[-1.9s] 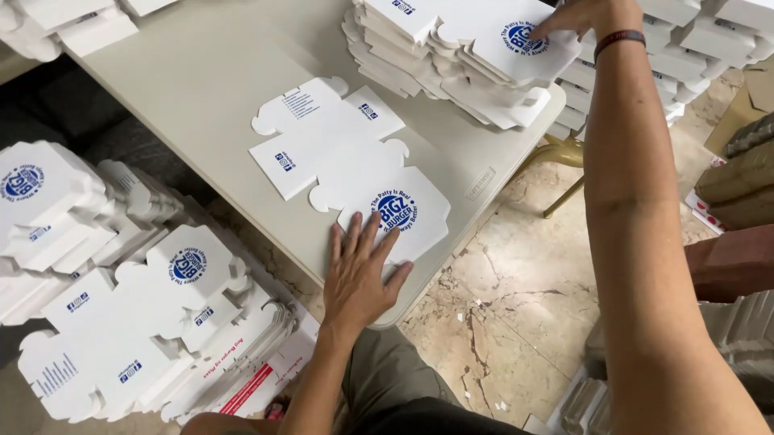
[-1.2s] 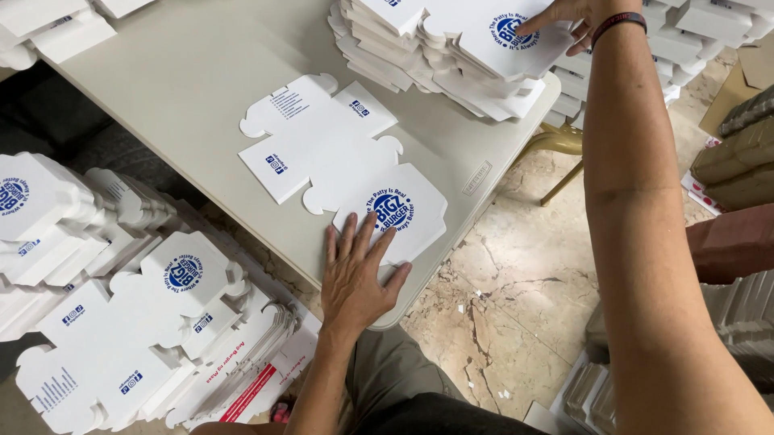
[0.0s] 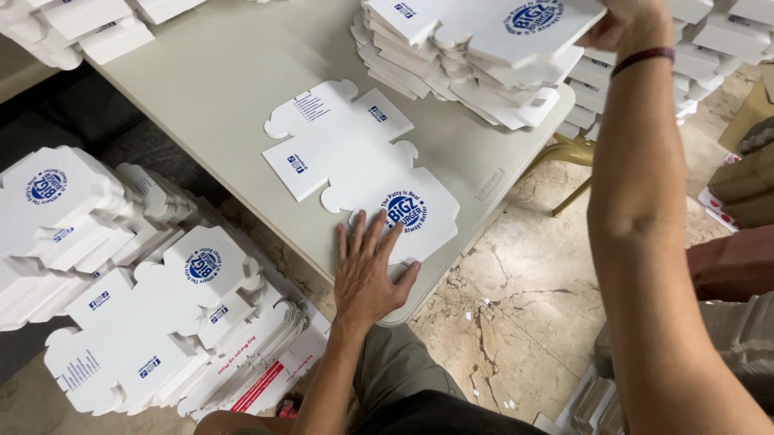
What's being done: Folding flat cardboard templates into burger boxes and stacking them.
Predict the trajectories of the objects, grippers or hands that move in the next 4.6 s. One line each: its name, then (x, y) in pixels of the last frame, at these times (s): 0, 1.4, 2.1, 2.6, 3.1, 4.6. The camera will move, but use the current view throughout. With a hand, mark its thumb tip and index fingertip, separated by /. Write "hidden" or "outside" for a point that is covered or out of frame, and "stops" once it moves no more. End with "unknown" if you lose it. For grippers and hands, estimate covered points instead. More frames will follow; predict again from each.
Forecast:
bundle of flat white burger box templates: hidden (388, 254) (390, 241) (370, 238) (370, 193) (351, 220)
left hand: (419, 265)/(400, 222) (362, 349)/(344, 326) (317, 337)/(317, 318) (272, 321)/(268, 297) (245, 258)/(179, 222) (258, 330)/(230, 302)

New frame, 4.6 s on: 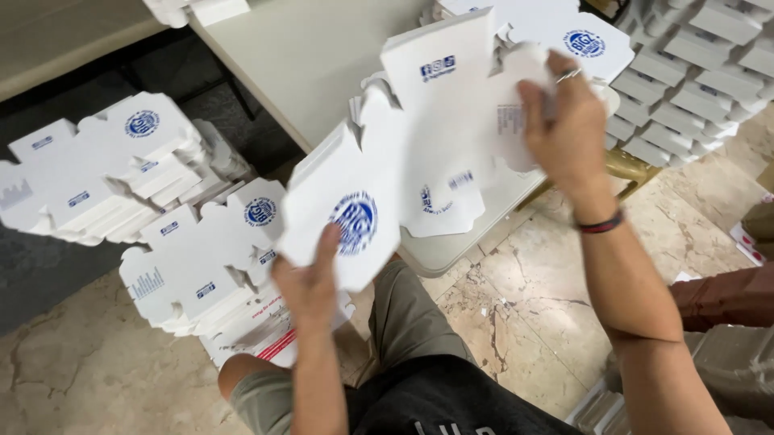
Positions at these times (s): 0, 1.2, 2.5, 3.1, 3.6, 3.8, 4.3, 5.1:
bundle of flat white burger box templates: (417, 157) (302, 384) (318, 383) (317, 405) (317, 393) (311, 385) (312, 398) (304, 404)
left hand: (333, 232)/(310, 209) outside (210, 384)/(242, 397) (191, 428)/outside (194, 404)/(230, 426) (196, 401)/(231, 423) (189, 429)/outside (190, 426)/outside
right hand: (519, 83)/(540, 57) (244, 368)/(274, 331) (356, 336)/(341, 330) (354, 364)/(338, 360) (344, 335)/(330, 331) (335, 325)/(318, 328) (342, 388)/(322, 377) (335, 386)/(308, 370)

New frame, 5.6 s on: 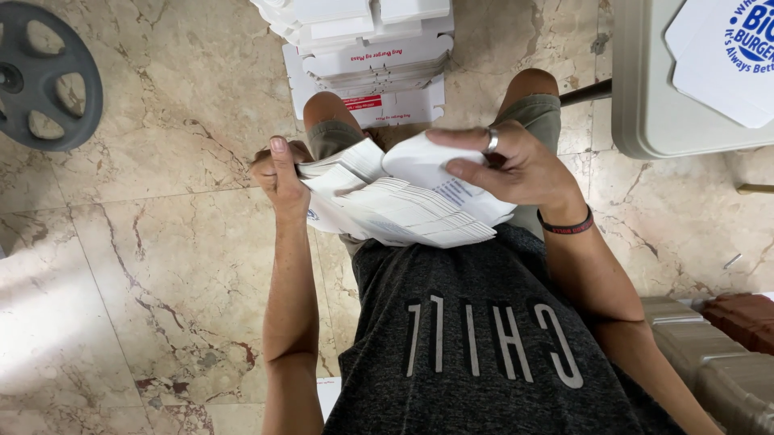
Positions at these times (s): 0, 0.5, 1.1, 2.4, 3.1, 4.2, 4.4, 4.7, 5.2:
bundle of flat white burger box templates: (393, 196) (391, 192) (388, 191) (386, 185) (383, 183) stops
left hand: (275, 138)/(304, 176) (280, 135)/(309, 174) (283, 136)/(311, 175) (284, 131)/(312, 171) (290, 135)/(315, 167) (294, 136)/(318, 167) (294, 136)/(317, 169) (297, 135)/(316, 171) (299, 131)/(320, 167)
right hand: (450, 173)/(428, 146) (442, 209)/(424, 171) (439, 214)/(419, 168) (434, 208)/(420, 162) (426, 211)/(414, 158) (423, 209)/(407, 167) (415, 182)/(404, 163) (422, 201)/(393, 173) (419, 208)/(401, 169)

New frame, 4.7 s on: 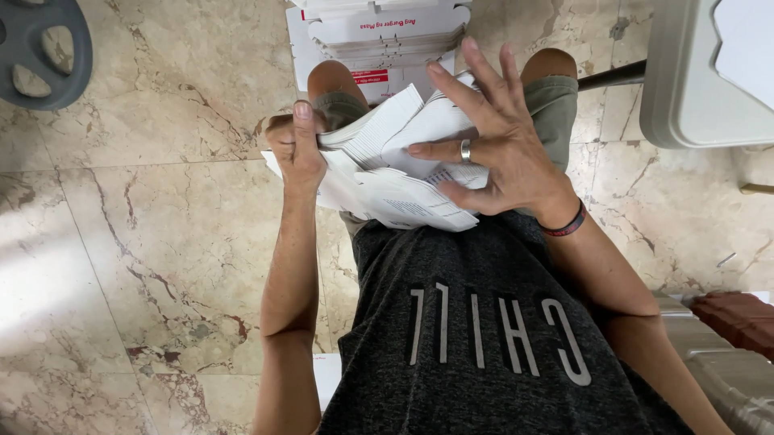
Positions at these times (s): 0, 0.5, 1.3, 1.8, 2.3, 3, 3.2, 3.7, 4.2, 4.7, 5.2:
bundle of flat white burger box templates: (387, 161) (387, 161) (377, 169) (372, 165) (374, 169) (377, 165) (378, 164) (378, 165) (379, 162) stops
left hand: (303, 106)/(321, 146) (305, 102)/(325, 142) (304, 100)/(330, 136) (310, 94)/(337, 132) (308, 95)/(332, 144) (299, 110)/(323, 146) stops
right hand: (433, 183)/(406, 152) (429, 191)/(413, 148) (421, 157)/(402, 150) (424, 191)/(407, 148) (419, 197)/(407, 149) (419, 196)/(404, 152) (420, 196)/(405, 157) (415, 157)/(394, 156) (414, 198)/(401, 152) (416, 196)/(400, 156) (416, 191)/(402, 158)

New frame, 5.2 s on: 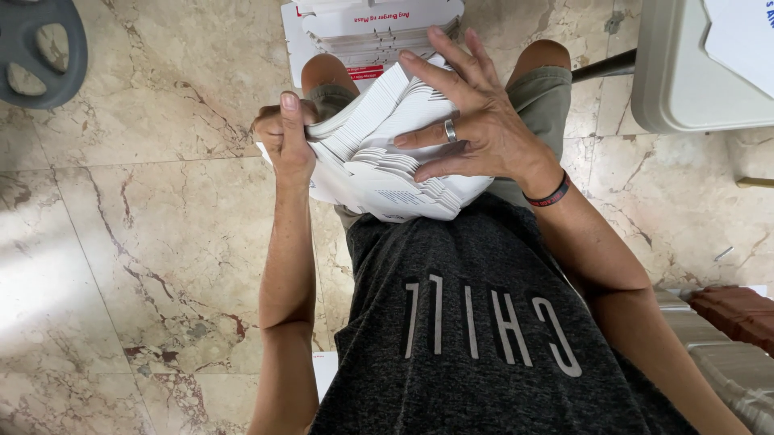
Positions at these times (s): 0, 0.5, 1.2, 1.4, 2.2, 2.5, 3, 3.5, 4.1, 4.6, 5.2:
bundle of flat white burger box templates: (377, 147) (377, 148) (372, 152) (373, 152) (391, 145) (401, 126) (424, 99) (432, 138) outside outside outside
left hand: (290, 98)/(315, 133) (293, 95)/(318, 133) (294, 98)/(318, 134) (293, 99)/(318, 135) (454, 30)/(431, 52) (298, 62)/(270, 67) (309, 114)/(279, 77) (328, 146)/(279, 102) outside outside outside
right hand: (410, 176)/(396, 142) (396, 149)/(383, 142) (407, 193)/(389, 149) (407, 192)/(389, 150) (463, 115)/(512, 71) (552, 79)/(576, 62) (536, 110)/(561, 84) (553, 151)/(583, 108) outside outside outside

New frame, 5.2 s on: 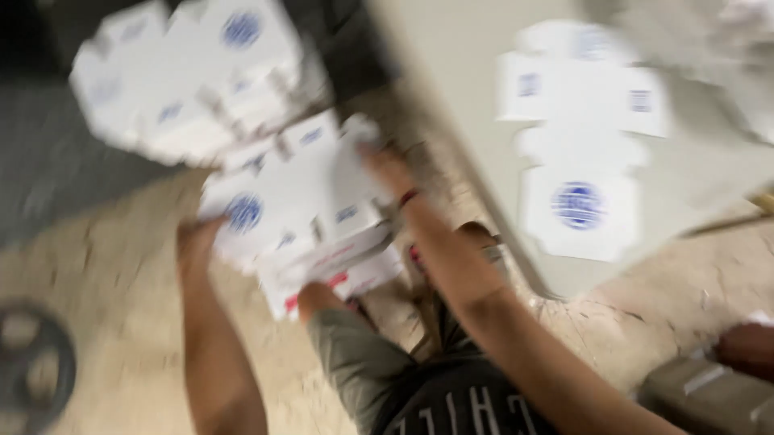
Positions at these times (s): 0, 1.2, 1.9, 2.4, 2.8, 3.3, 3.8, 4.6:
bundle of flat white burger box templates: outside outside outside (559, 228) (544, 223) (638, 160) (658, 165) (641, 152)
left hand: (228, 212)/(198, 217) (630, 268)/(623, 229) (644, 266)/(623, 208) (489, 276)/(470, 258) (475, 273)/(434, 234) (483, 209)/(449, 156) (495, 178)/(477, 120) (483, 182)/(449, 126)
right hand: (347, 144)/(375, 143) outside outside (592, 396)/(599, 414) (654, 166)/(668, 153) outside outside outside

